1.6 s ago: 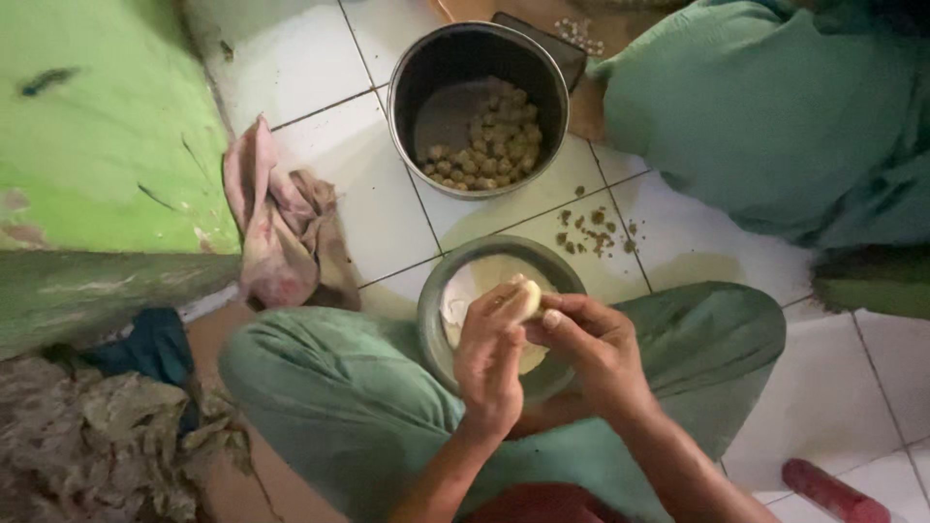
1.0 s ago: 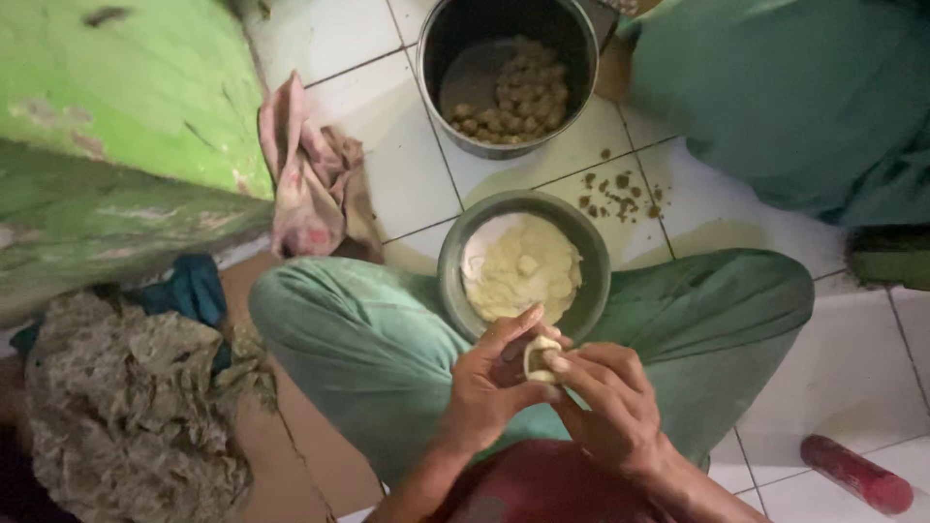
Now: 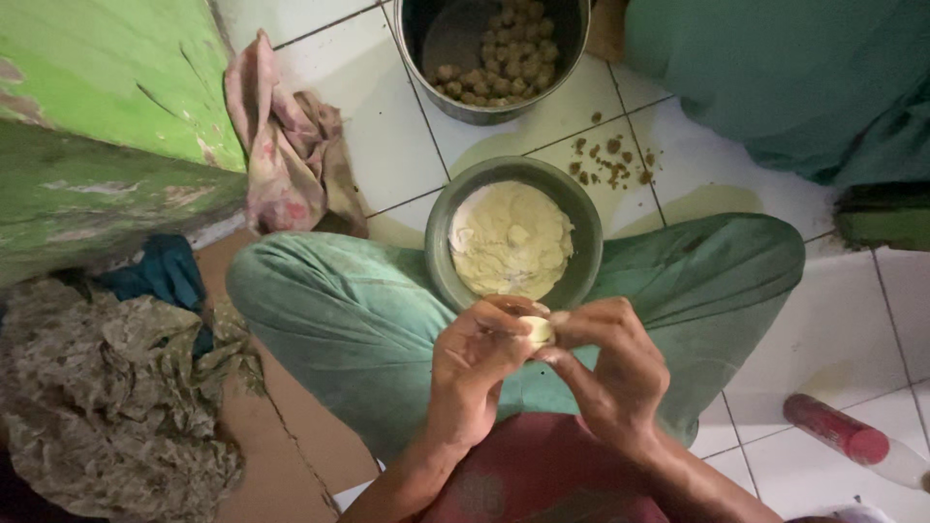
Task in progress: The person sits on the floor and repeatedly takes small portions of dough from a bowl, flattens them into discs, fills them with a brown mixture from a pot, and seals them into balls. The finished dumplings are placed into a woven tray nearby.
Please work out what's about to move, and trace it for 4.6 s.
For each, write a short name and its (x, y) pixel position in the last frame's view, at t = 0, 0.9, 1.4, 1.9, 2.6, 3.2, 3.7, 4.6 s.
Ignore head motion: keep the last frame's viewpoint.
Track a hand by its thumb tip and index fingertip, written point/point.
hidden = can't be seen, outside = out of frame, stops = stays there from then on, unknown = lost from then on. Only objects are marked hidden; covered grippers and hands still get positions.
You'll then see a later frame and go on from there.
pale dough piece: hidden hidden (514, 277) (494, 253) (467, 220) (484, 237) (430, 160) (509, 351)
left hand: (524, 344)/(527, 325) (442, 268)/(451, 242) (500, 253)/(509, 219) (512, 310)/(502, 252) (464, 227)/(470, 205) (495, 238)/(493, 226) (417, 187)/(425, 151) (508, 377)/(516, 320)
right hand: (539, 355)/(558, 324) (520, 255)/(510, 234) (575, 238)/(555, 229) (502, 309)/(529, 253) (537, 98)/(525, 66) (549, 28)/(554, 25) (511, 133)/(503, 107) (523, 368)/(577, 307)

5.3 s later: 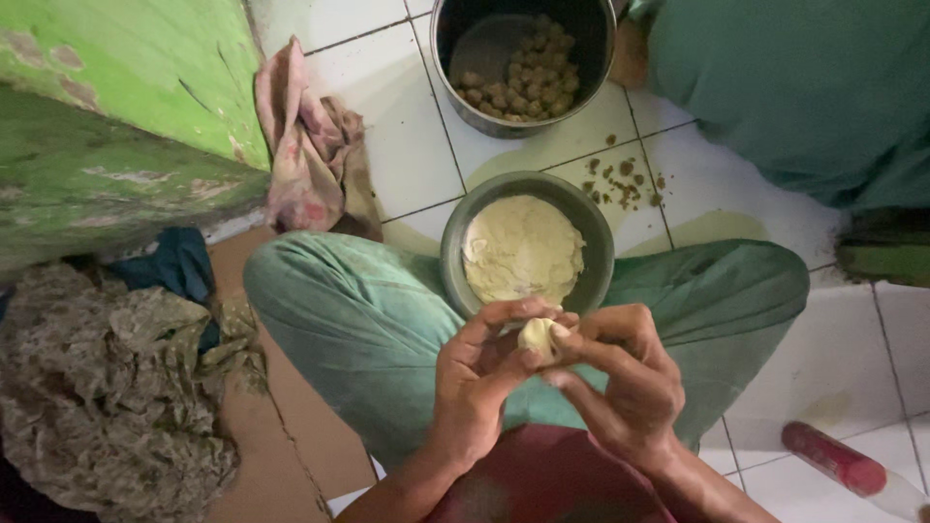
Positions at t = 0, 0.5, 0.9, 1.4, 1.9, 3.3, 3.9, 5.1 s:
pale dough piece: (539, 340) (527, 305) hidden hidden hidden hidden hidden hidden
pale dough piece: hidden hidden hidden hidden hidden hidden (494, 240) (567, 240)
left hand: (532, 348)/(543, 320) (455, 298)/(466, 261) (456, 246)/(455, 219) (492, 250)/(490, 228) (517, 271)/(529, 248) (513, 321)/(495, 260) (486, 242)/(500, 230) (552, 286)/(519, 227)
right hand: (546, 374)/(563, 339) (550, 285)/(516, 294) (535, 272)/(531, 241) (548, 302)/(550, 274) (530, 296)/(530, 255) (531, 306)/(532, 251) (565, 66)/(568, 44) (573, 261)/(586, 227)

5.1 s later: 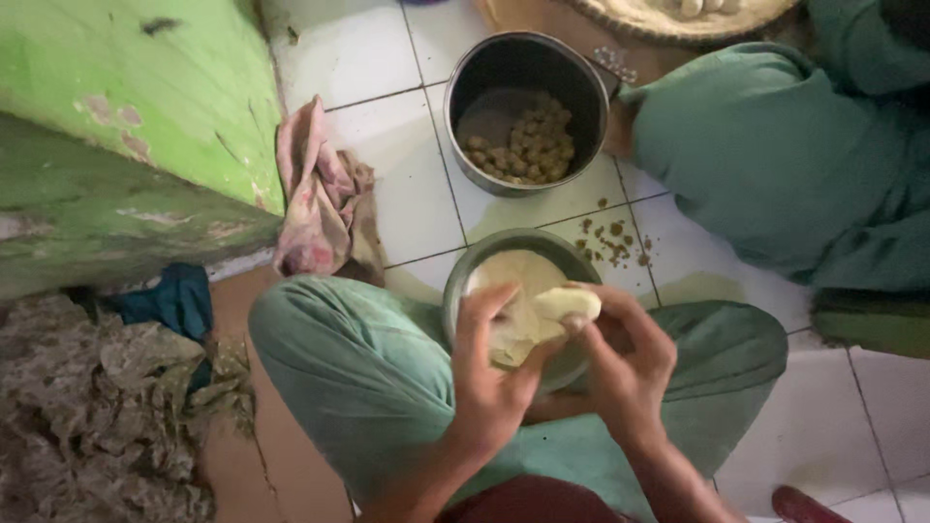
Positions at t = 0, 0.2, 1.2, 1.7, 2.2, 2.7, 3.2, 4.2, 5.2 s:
pale dough piece: (567, 304) (548, 387) (528, 371) hidden hidden hidden hidden hidden hidden
pale dough piece: hidden hidden hidden hidden hidden (533, 323) (521, 312) (495, 290) (502, 239)
left hand: (555, 347)/(526, 291) (553, 425)/(546, 344) (495, 374)/(526, 339) (438, 333)/(446, 304) (457, 324)/(465, 303) (514, 312)/(538, 305) (523, 337)/(497, 298) (494, 289)/(506, 277) (507, 249)/(512, 216)
right hand: (573, 324)/(584, 292) (555, 412)/(571, 393) (537, 396)/(543, 366) (537, 275)/(537, 255) (505, 311)/(505, 292) (533, 341)/(539, 328) (518, 343)/(512, 294) (549, 188)/(543, 164) (538, 258)/(536, 245)

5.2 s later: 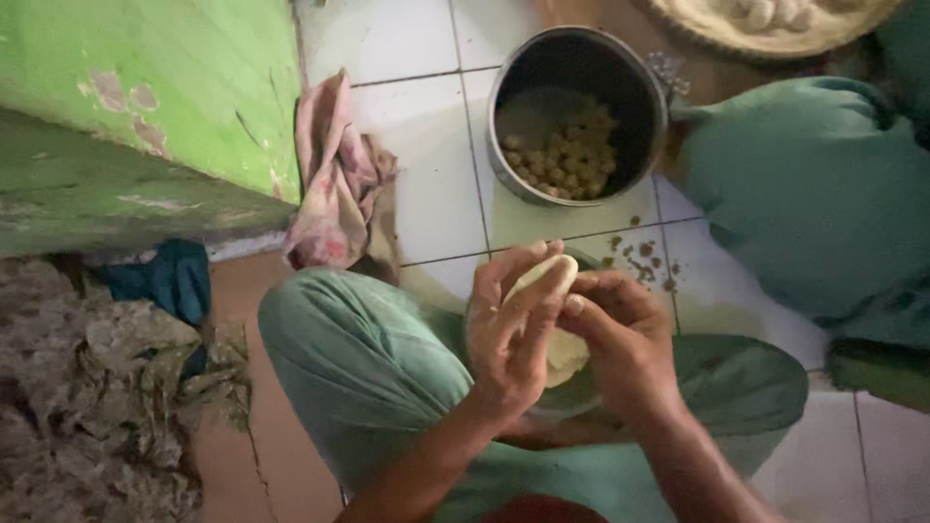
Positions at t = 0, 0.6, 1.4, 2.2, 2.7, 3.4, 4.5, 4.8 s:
pale dough piece: (541, 280) (566, 460) (565, 443) (522, 397) (528, 393) hidden hidden hidden
left hand: (550, 299)/(562, 265) (564, 491)/(566, 416) (550, 451)/(557, 416) (509, 387)/(527, 375) (510, 382)/(506, 336) (511, 335)/(496, 298) (522, 334)/(540, 315) (507, 338)/(507, 296)
right hand: (575, 302)/(572, 285) (568, 477)/(596, 478) (567, 478)/(595, 441) (599, 408)/(596, 396) (534, 387)/(522, 368) (526, 359)/(514, 334) (551, 382)/(542, 330) (557, 389)/(570, 325)

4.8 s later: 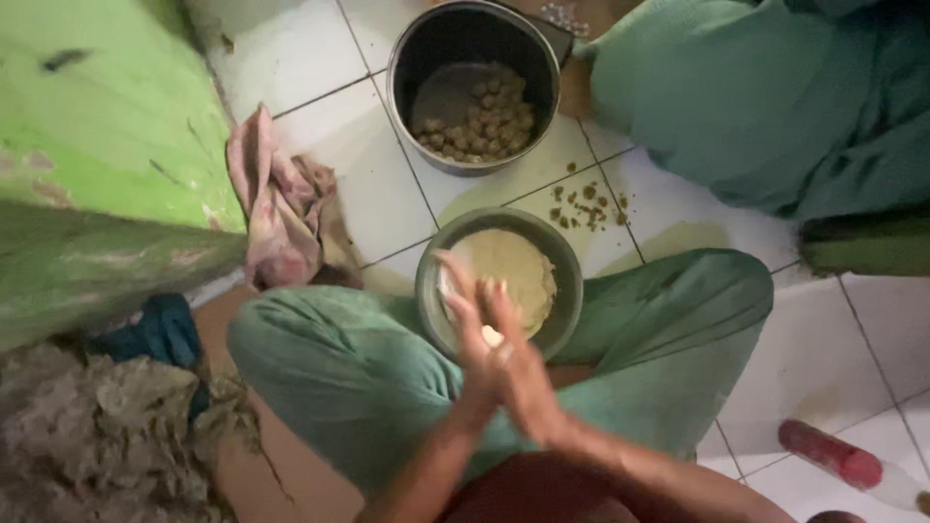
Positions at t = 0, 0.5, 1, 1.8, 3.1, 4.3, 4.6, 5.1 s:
pale dough piece: (491, 336) (504, 336) (520, 329) (543, 318) (487, 306) stops
left hand: (445, 301)/(449, 267) (485, 329)/(497, 308) (494, 350)/(496, 319) (499, 297)/(519, 276) (482, 311)/(488, 290) stops
right hand: (494, 332)/(503, 275) (511, 350)/(513, 315) (497, 318)/(494, 278) (554, 325)/(560, 307) (597, 209)/(595, 198) (582, 221)/(572, 215) (588, 214)/(579, 208) (583, 220)/(571, 214)

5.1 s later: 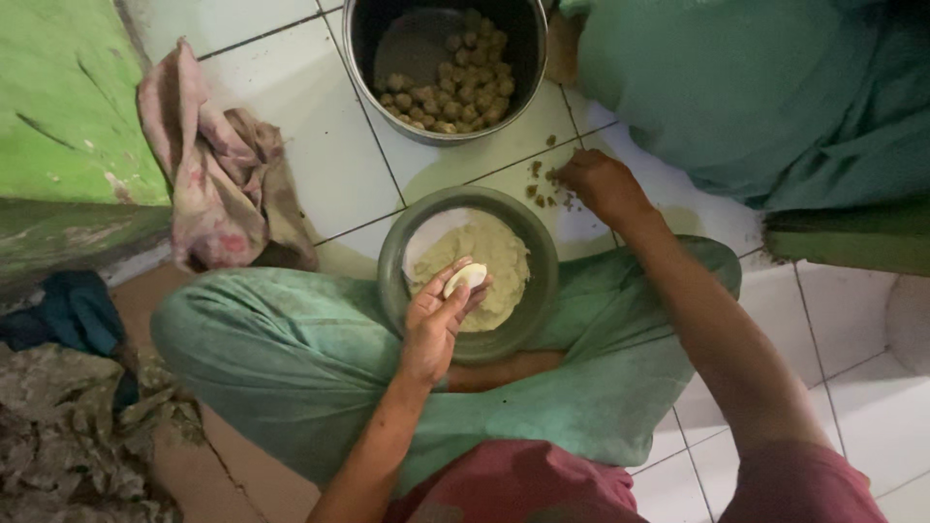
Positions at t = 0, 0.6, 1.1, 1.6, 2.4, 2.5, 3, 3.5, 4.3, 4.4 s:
pale dough piece: (465, 279) (465, 278) (465, 278) (467, 278) (465, 277) (464, 278) (599, 177) (655, 210) (650, 332) (641, 342)
clump of brown filling crumbs: hidden hidden hidden hidden hidden hidden (604, 195) (614, 229) (643, 331) (637, 344)
left hand: (462, 285)/(469, 260) (462, 285)/(469, 260) (461, 285)/(470, 260) (462, 285)/(471, 262) (459, 285)/(468, 260) (465, 284)/(470, 262) (589, 197)/(598, 168) (648, 252)/(632, 190) (644, 354)/(608, 253) (657, 374)/(645, 280)
right hand: (573, 183)/(561, 175) (579, 180)/(574, 174) (572, 167)/(571, 155) (566, 160)/(566, 155) (573, 165)/(568, 149) (581, 166)/(582, 152) (620, 206)/(612, 191) (666, 228)/(673, 208) (673, 361)/(670, 324) (659, 367)/(672, 317)

